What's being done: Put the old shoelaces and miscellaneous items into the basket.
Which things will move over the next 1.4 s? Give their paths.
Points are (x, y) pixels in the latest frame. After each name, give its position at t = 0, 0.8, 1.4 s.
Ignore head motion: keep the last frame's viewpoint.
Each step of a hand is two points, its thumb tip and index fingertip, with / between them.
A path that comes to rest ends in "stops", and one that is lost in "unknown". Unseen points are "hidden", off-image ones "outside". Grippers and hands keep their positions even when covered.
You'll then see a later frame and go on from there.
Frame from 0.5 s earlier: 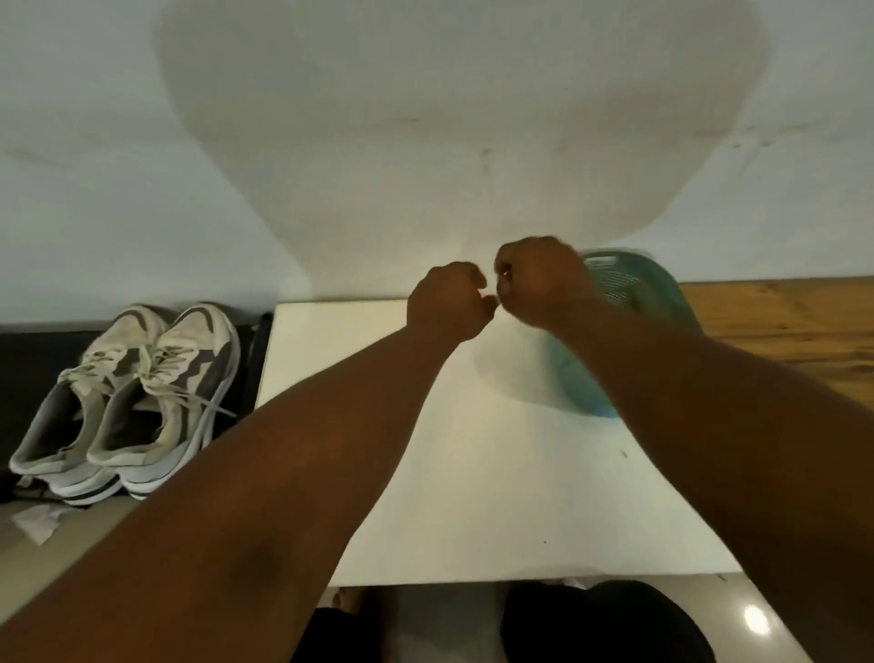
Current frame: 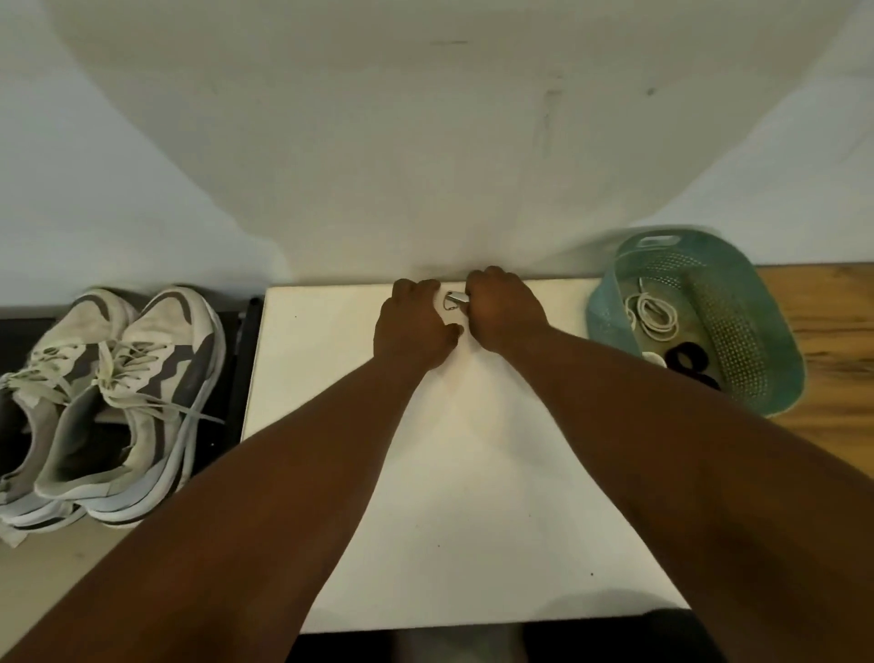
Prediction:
small metal clip: (455, 301) (672, 322) (656, 338)
left hand: (459, 328)/(433, 285) (584, 394)/(553, 334) (583, 411)/(549, 351)
right hand: (472, 308)/(476, 295) (684, 336)/(693, 328) (666, 347)/(677, 330)

